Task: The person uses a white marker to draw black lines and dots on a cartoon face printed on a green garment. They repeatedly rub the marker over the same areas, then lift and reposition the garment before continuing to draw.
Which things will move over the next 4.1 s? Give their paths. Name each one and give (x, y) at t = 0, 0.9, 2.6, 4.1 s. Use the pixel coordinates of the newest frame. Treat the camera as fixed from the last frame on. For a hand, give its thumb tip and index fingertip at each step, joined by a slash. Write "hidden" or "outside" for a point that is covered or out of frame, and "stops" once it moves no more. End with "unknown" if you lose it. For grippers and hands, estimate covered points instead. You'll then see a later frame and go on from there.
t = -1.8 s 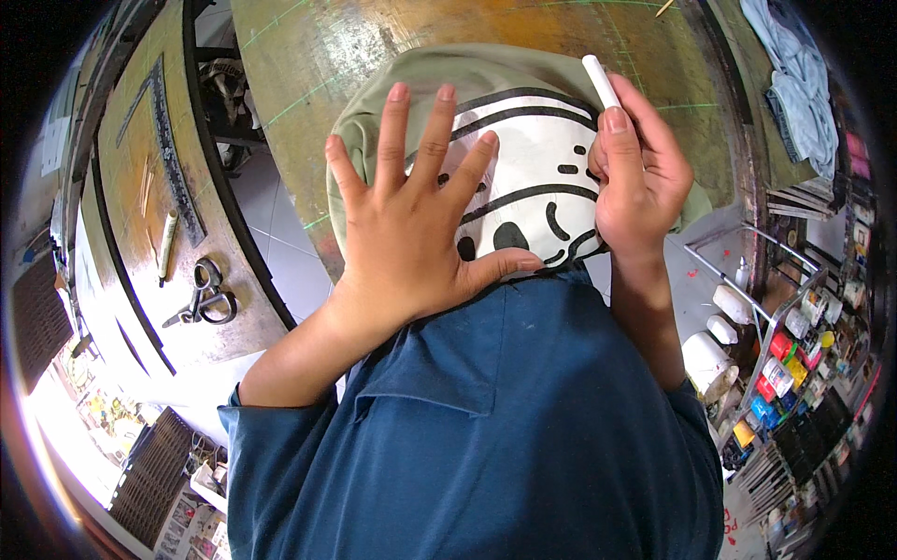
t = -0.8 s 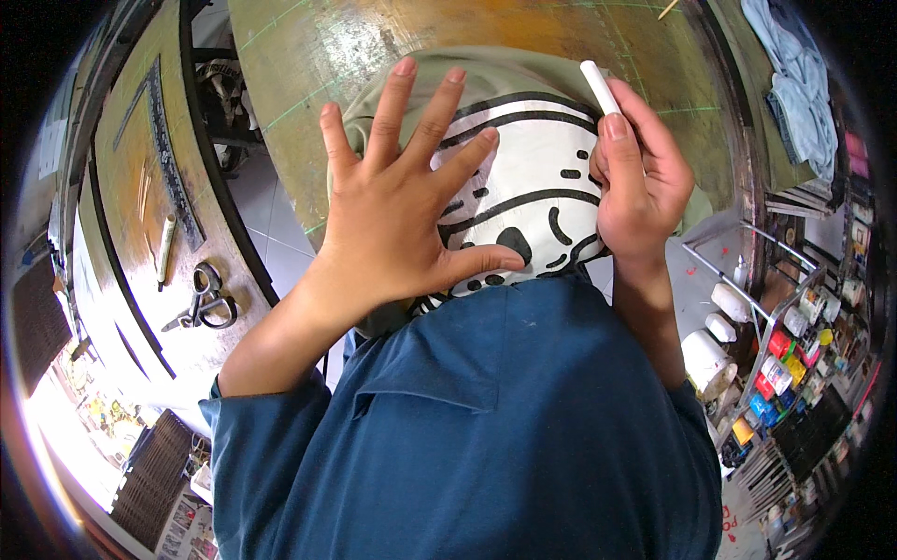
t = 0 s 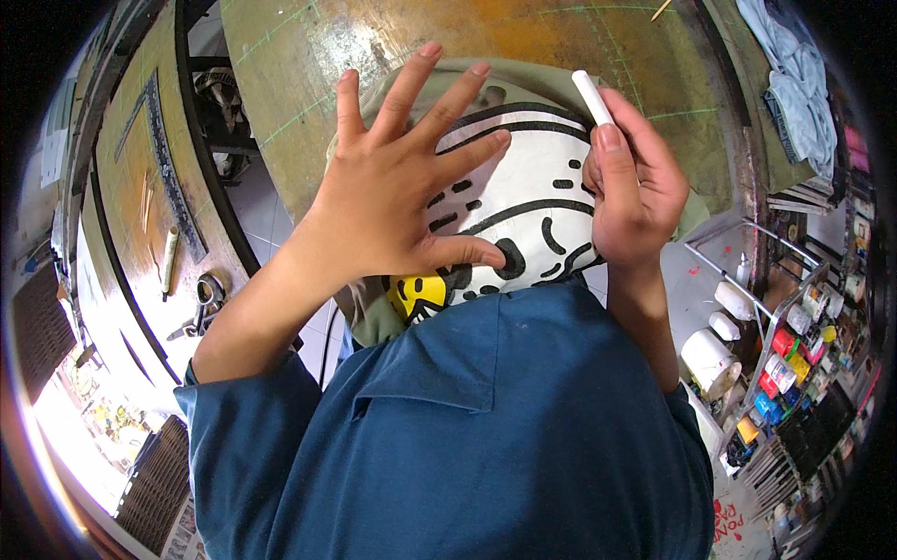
green garment with cartoon print: (502, 182) (502, 182) (511, 186) (442, 202)

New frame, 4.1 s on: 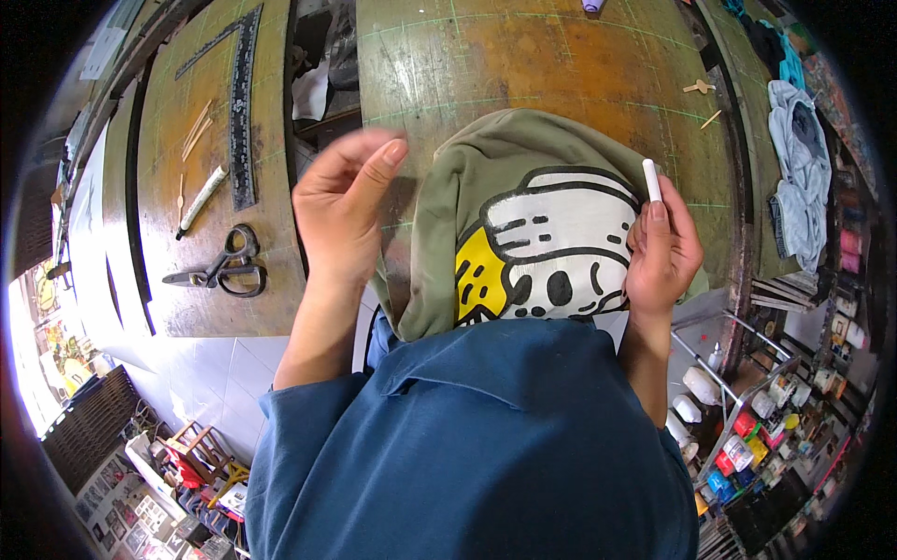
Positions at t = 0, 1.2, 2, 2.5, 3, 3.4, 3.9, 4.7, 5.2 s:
white marker: (653, 183) (567, 192) (555, 194) (560, 190) (573, 189) (574, 186) (554, 197) (571, 195) (570, 193)
left hand: (393, 153)/(398, 150) (542, 270)/(530, 163) (543, 249)/(530, 162) (546, 252)/(531, 164) unknown
right hand: (653, 206)/(652, 175) (576, 216)/(576, 181) (564, 213)/(558, 184) (569, 210)/(562, 183) (582, 210)/(579, 181) (579, 209)/(579, 179) (565, 214)/(559, 189) (572, 217)/(565, 181) (576, 211)/(575, 177)

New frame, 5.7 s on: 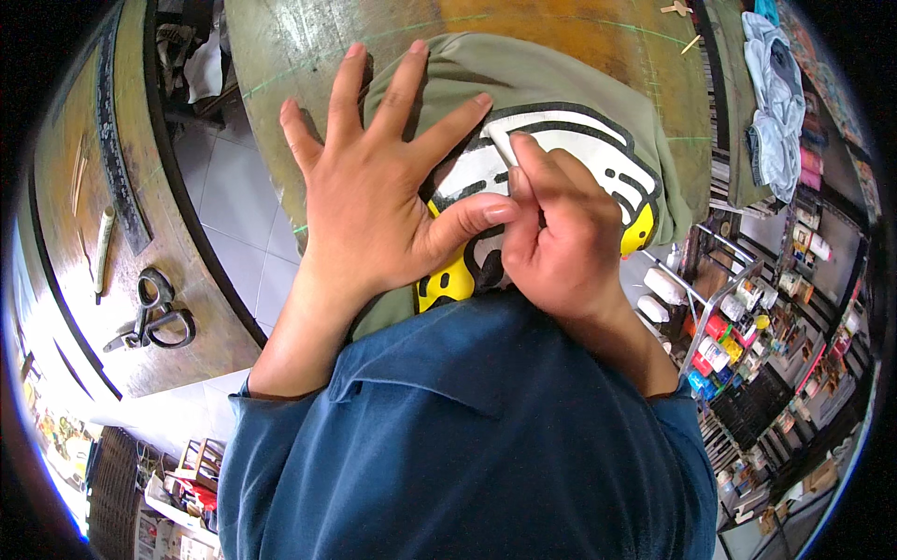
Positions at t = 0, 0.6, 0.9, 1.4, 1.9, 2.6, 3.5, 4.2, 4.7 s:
white marker: (505, 147) (505, 147) (562, 130) (540, 138) (519, 139) (500, 148) (491, 155) (506, 143) (522, 140)
right hand: (525, 177)/(515, 129) (526, 175)/(513, 133) (574, 157)/(572, 121) (551, 167)/(546, 123) (530, 168)/(528, 126) (528, 171)/(510, 131) (523, 182)/(502, 131) (528, 177)/(506, 128) (543, 165)/(527, 125)

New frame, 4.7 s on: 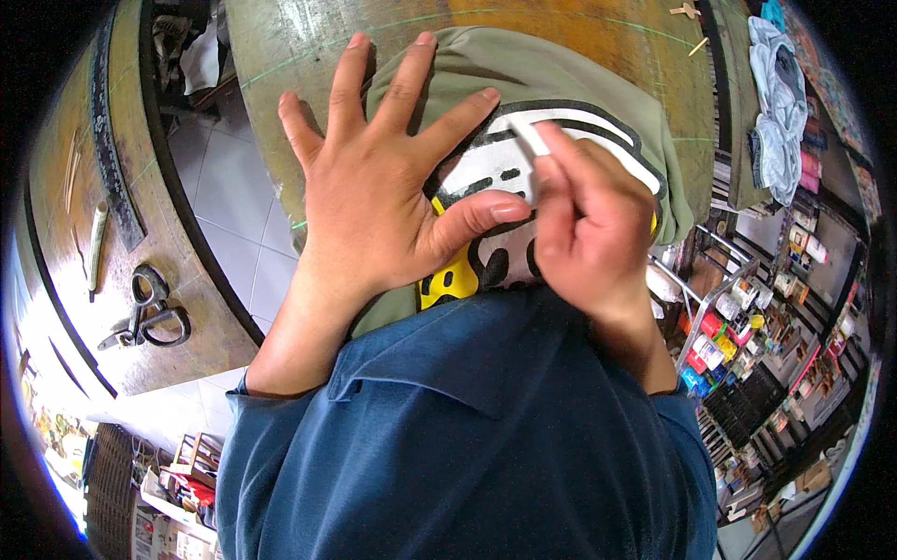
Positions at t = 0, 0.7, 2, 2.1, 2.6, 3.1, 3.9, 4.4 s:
white marker: (530, 137) (634, 96) (626, 105) stops
green garment with cartoon print: hidden (523, 175) (546, 182) stops
right hand: (551, 163)/(536, 122) (639, 124)/(634, 91) (630, 128)/(628, 97) stops

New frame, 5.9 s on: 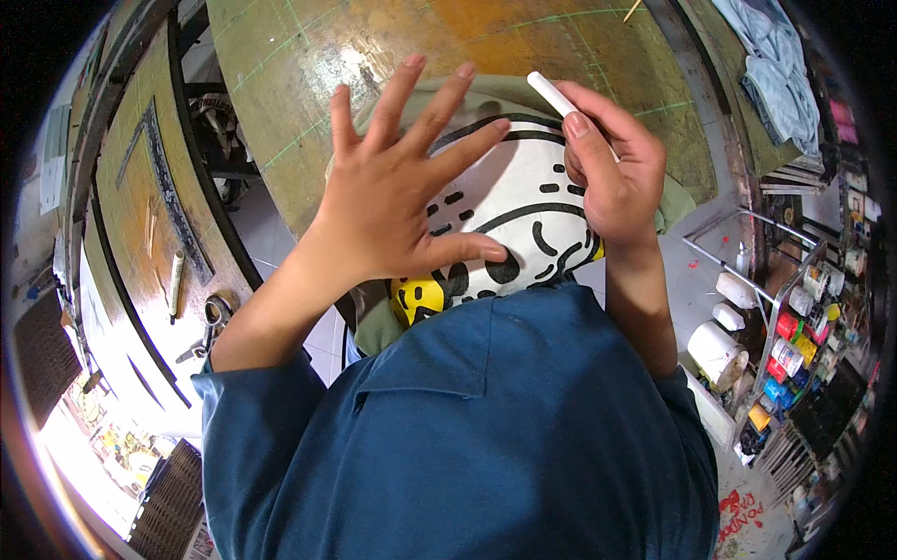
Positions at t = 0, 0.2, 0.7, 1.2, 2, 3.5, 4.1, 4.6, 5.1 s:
white marker: (555, 98) (555, 99) (558, 99) (558, 99) (489, 150) (520, 144) (509, 64) stops
green garment with cartoon print: (485, 196) (485, 196) (485, 196) (485, 196) (455, 201) (475, 204) stops
left hand: (498, 257)/(497, 135) (498, 247)/(492, 134) (470, 269)/(455, 158) (468, 271)/(441, 162) (475, 293)/(440, 126) (354, 186)/(344, 134) (418, 182)/(431, 125) (382, 187)/(376, 120) (402, 189)/(377, 105)
right hand: (565, 120)/(551, 91) (565, 120)/(552, 92) (569, 119)/(554, 93) (569, 122)/(556, 93) (503, 161)/(494, 135) (526, 163)/(521, 135) (524, 67)/(487, 46) (523, 75)/(494, 56) (513, 82)/(492, 63)

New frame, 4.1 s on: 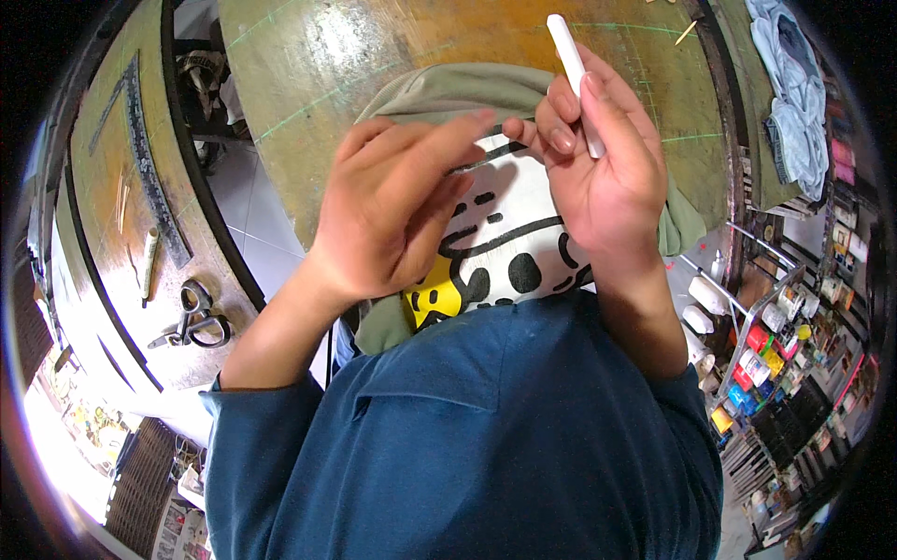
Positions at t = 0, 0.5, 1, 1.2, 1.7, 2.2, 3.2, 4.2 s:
white marker: (572, 67) (567, 67) (559, 66) (557, 69) (558, 68) (546, 63) (604, 149) (508, 169)
left hand: (448, 179)/(478, 118) (399, 176)/(409, 101) (420, 179)/(414, 83) (407, 172)/(366, 67) (400, 175)/(440, 73) (422, 203)/(497, 164) (450, 163)/(572, 114) (442, 171)/(553, 112)
right hand: (592, 77)/(547, 40) (584, 82)/(550, 52) (571, 87)/(543, 58) (569, 90)/(543, 60) (569, 89)/(542, 58) (560, 84)/(539, 56) (611, 182)/(614, 134) (522, 197)/(518, 159)

